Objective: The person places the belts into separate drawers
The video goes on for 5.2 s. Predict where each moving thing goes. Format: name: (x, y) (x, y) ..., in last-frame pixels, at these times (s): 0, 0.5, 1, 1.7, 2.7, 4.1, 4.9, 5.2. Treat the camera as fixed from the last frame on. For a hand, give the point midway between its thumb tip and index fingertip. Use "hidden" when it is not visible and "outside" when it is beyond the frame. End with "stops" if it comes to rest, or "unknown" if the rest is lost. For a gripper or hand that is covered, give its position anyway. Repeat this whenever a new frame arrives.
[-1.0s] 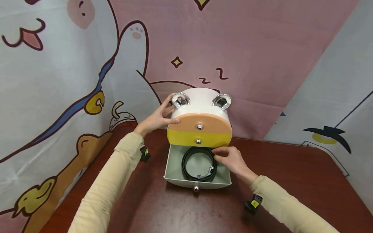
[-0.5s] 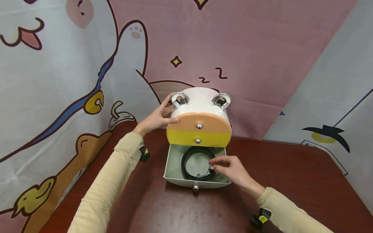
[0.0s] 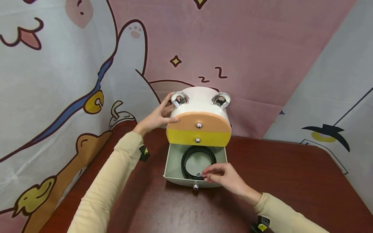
pale green drawer with silver knob: (197, 169) (197, 169) (197, 169) (197, 169) (199, 165) (197, 157) (197, 153) (197, 152)
right hand: (209, 176) (205, 189) (201, 199) (199, 194) (200, 184) (199, 167) (199, 160) (200, 158)

